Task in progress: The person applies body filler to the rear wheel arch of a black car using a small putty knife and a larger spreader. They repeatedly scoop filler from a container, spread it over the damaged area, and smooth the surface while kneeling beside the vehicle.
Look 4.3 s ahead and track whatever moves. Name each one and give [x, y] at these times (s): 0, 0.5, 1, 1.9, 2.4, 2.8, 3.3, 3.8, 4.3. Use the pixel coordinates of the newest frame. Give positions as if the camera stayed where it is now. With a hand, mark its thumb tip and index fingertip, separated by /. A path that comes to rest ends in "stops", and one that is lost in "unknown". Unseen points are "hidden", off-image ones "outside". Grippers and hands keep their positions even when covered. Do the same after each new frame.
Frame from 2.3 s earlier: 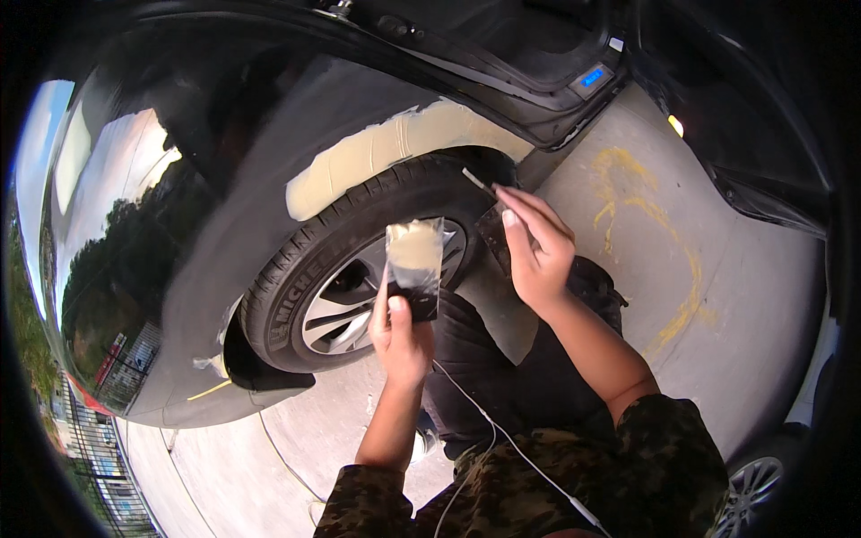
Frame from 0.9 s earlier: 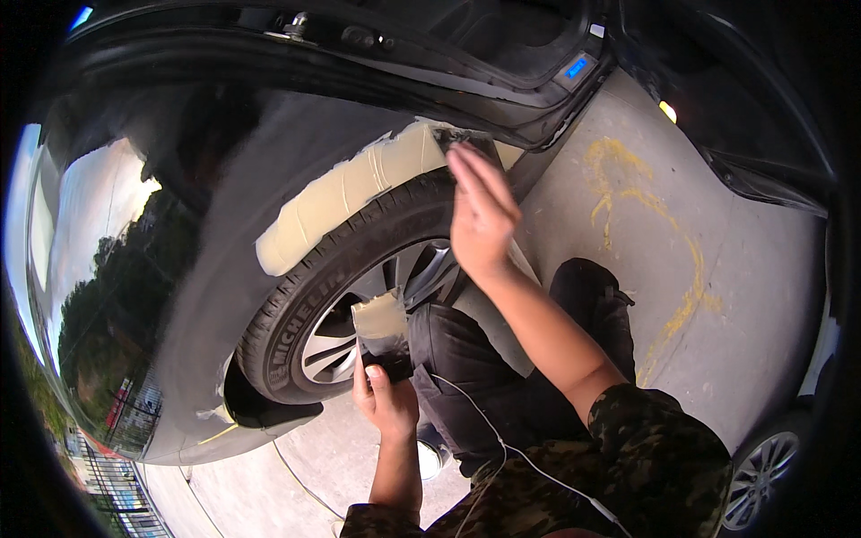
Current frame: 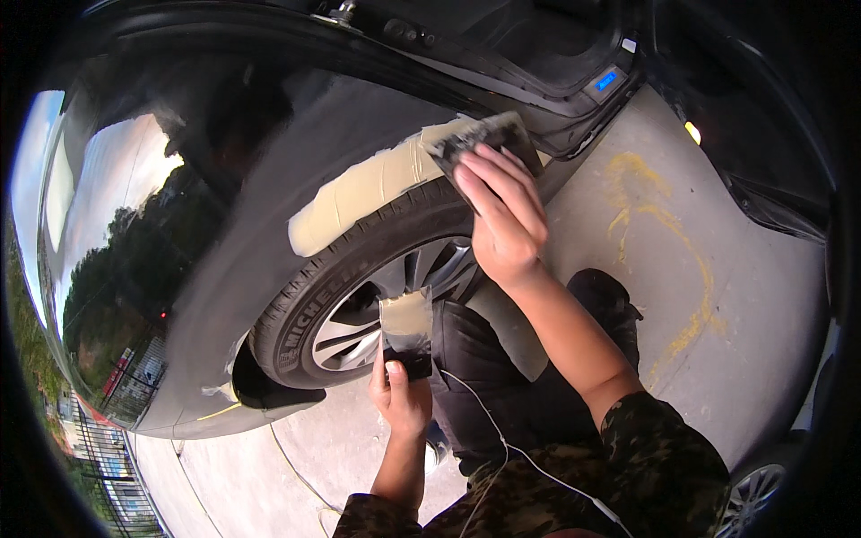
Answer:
putty knife with black handle: [406, 334] [390, 349] [385, 354] [376, 364] [398, 352] [475, 294] [486, 265] [576, 205] [661, 330]
small metal spreader: [484, 152] [476, 192] [434, 187] [362, 205] [443, 252] [529, 254] [600, 259] [648, 254] [668, 354]
left hand: [388, 365]/[391, 326] [370, 384]/[370, 344] unknown
right hand: [465, 193]/[455, 176] [460, 225]/[452, 214] [423, 223]/[407, 209] [369, 253]/[348, 236] [463, 282]/[443, 269] [552, 269]/[528, 235] [612, 266]/[601, 255] [656, 244]/[644, 240] [678, 349]/[674, 344]

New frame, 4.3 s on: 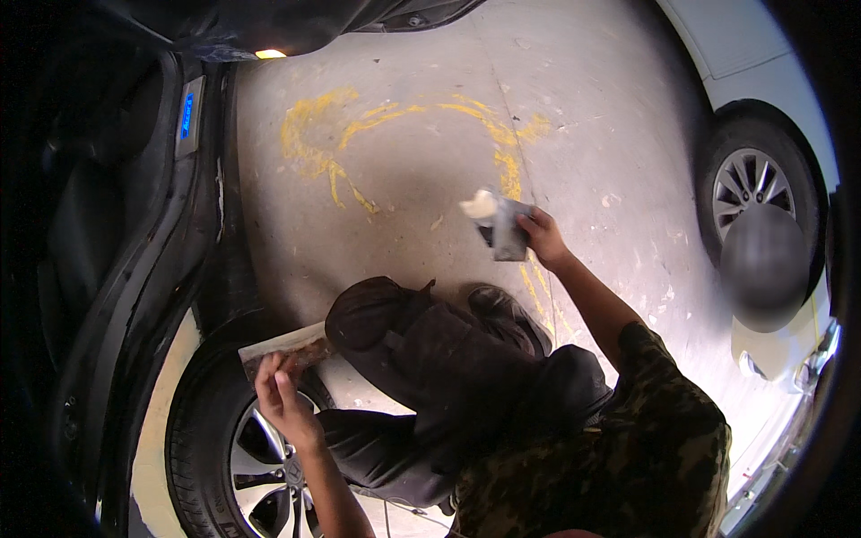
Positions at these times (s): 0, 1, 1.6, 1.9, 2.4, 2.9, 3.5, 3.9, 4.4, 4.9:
putty knife with black handle: [482, 215] [409, 222] [399, 220] [393, 220] [382, 219] stops
small metal spreader: [511, 230] [443, 221] hidden hidden hidden hidden [401, 225] stops
long rusty metal spreader: [291, 351] [304, 353] [307, 387] [297, 397] [229, 511] [185, 526] [210, 503] [217, 493] [187, 513] [203, 521]
left hand: [279, 374]/[271, 356] [308, 364]/[310, 362] [305, 358]/[293, 345] [311, 424]/[288, 406] outside outside outside outside/[232, 530] outside outside
right hand: [516, 215]/[507, 212] [434, 212]/[433, 213] [309, 359]/[277, 373] [304, 361]/[276, 368] [228, 485]/[213, 495] [181, 498]/[172, 513] [205, 483]/[196, 495] [214, 471]/[207, 483] [183, 484]/[172, 494] [198, 493]/[188, 505]

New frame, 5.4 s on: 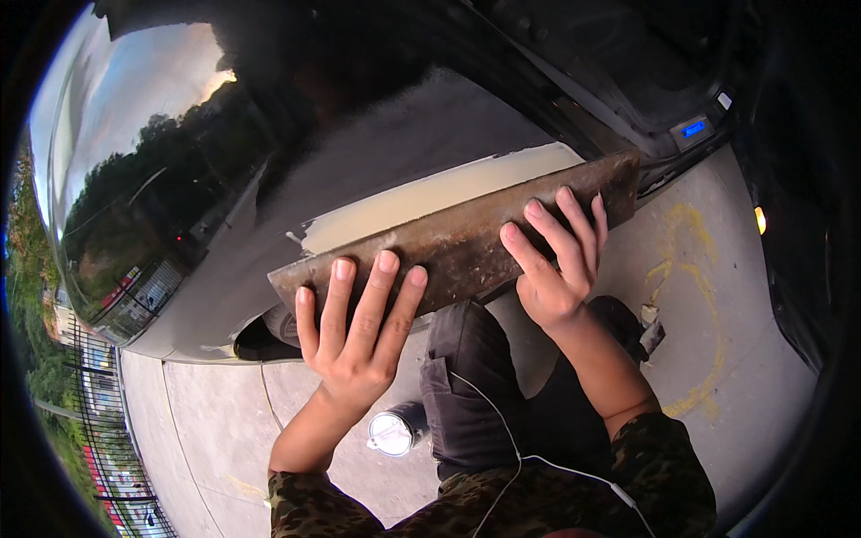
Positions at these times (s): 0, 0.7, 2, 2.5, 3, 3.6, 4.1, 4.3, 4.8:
long rusty metal spreader: [464, 245] [479, 278] [460, 240] [477, 250] [476, 244] [470, 244] [510, 286] [537, 302] [502, 277]
left hand: [395, 304]/[411, 269] [411, 333]/[433, 301] [384, 304]/[402, 268] [407, 308]/[427, 273] [382, 321]/[410, 274] [401, 308]/[416, 274] [437, 348]/[470, 318] [450, 356]/[489, 323] [419, 339]/[459, 300]
right hand: [515, 240]/[499, 229] [523, 270]/[511, 261] [515, 241]/[498, 225] [522, 242]/[507, 234] [534, 239]/[513, 220] [523, 241]/[507, 228] [547, 285]/[532, 274] [569, 306]/[555, 291] [545, 273]/[529, 260]

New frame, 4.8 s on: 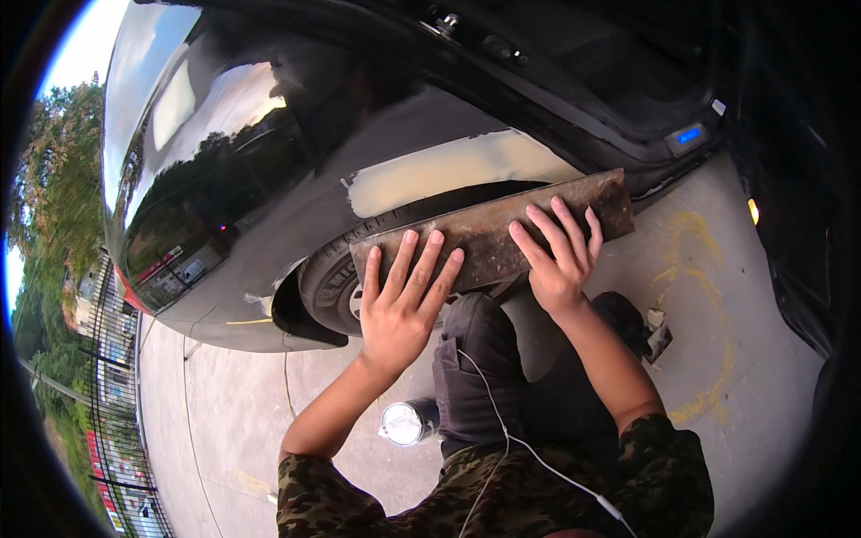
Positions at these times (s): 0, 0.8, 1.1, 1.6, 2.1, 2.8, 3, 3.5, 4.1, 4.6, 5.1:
small metal spreader: [658, 343] [658, 343] [652, 342] [646, 345] [673, 331] [557, 343] [486, 345] [577, 209] [424, 157] [415, 321] [567, 299]
long rusty metal spreader: [492, 239] [380, 268] [460, 324] [456, 320] [480, 317] [410, 354] [402, 360] [361, 373] [336, 369] [310, 371] [347, 361]
left hand: [427, 288]/[458, 253] [415, 298]/[397, 272] [422, 336]/[421, 310] [434, 345]/[423, 315] [452, 353]/[445, 327] [484, 388]/[489, 369] [475, 397]/[482, 376] [417, 394]/[416, 379] [382, 390]/[376, 370] [357, 402]/[354, 378] [394, 373]/[387, 348]
right hand: [530, 241]/[515, 227] [618, 338]/[621, 328] [653, 344]/[670, 336] [646, 347]/[673, 334] [681, 327]/[678, 326] [437, 324]/[410, 319] [473, 347]/[452, 336] [585, 225]/[588, 214] [455, 204]/[440, 173] [443, 332]/[422, 316] [582, 301]/[574, 288]

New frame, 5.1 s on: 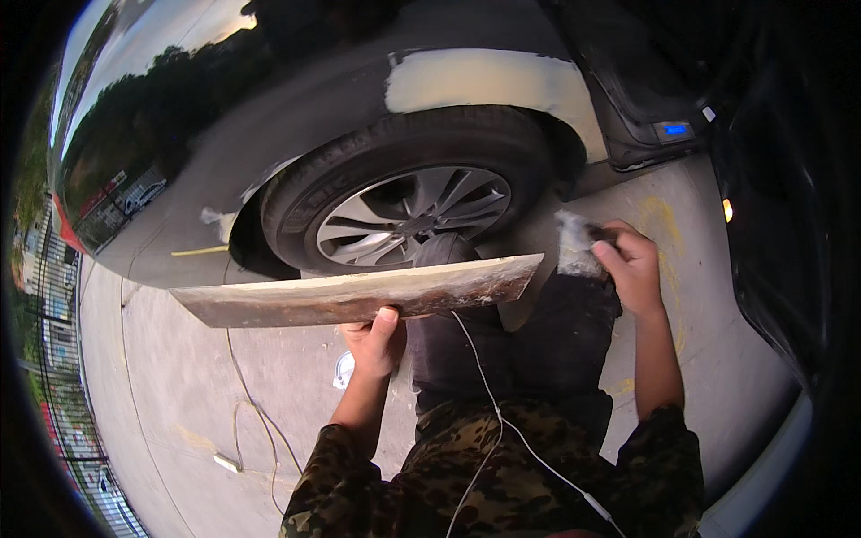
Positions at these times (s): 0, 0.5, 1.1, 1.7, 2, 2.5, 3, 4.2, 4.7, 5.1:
putty knife with black handle: [616, 293] [616, 293] [616, 293] [616, 293] [616, 293] [616, 293] [616, 293] [638, 224] [575, 207] [490, 168]
small metal spreader: [581, 245] [566, 246] [536, 245] [631, 245] [651, 309] [638, 323] [630, 362] [649, 227] [587, 231] [596, 169]
long rusty metal spreader: [363, 295] [475, 270] [480, 259] [503, 232] [502, 229] [497, 223] stops
left hand: [385, 314]/[376, 284] [477, 295]/[472, 268] [521, 299]/[517, 282] [497, 255]/[497, 245] [491, 258]/[493, 251] [460, 289]/[448, 285] [605, 309]/[588, 289] [603, 241]/[602, 232] [542, 231]/[541, 222] [423, 199]/[427, 181]
right hand: [594, 249]/[586, 235] [581, 235]/[578, 241] [549, 229]/[549, 245] [649, 249]/[643, 254] [664, 310]/[661, 304] [648, 325]/[645, 321] [638, 362]/[635, 359] [652, 237]/[653, 229] [596, 237]/[593, 231] [588, 182]/[599, 166]

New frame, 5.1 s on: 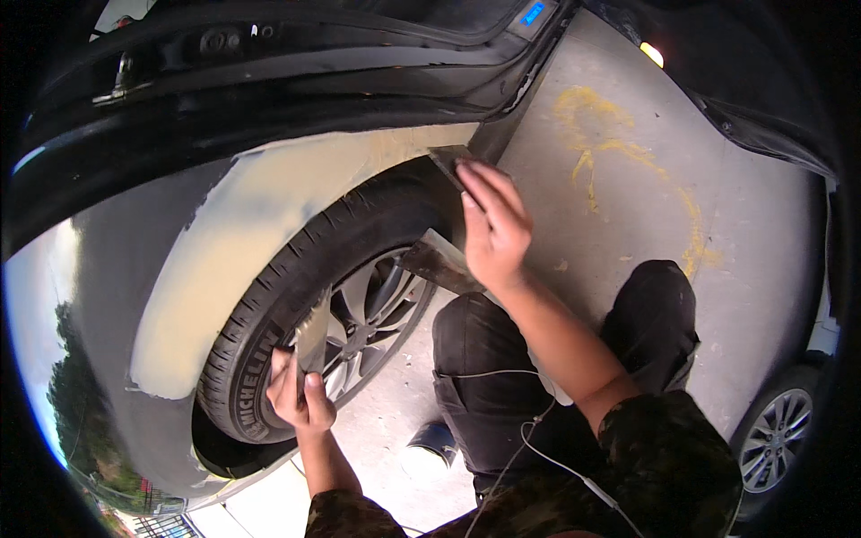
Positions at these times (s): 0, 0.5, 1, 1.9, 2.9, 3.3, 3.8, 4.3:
small metal spreader: [464, 169] [428, 180] [431, 176] [420, 183] [429, 172] [435, 163] [438, 161] [447, 152]
left hand: [313, 368]/[306, 341] [306, 370]/[293, 340] [307, 369]/[295, 339] [306, 369]/[292, 343] [300, 368]/[288, 339] [298, 370]/[288, 343] stops
right hand: [467, 192]/[463, 165] [432, 206]/[421, 182] [434, 199]/[421, 169] [413, 209]/[402, 187] [418, 201]/[408, 183] [415, 190]/[408, 168] [428, 191]/[419, 171] [434, 182]/[428, 159]

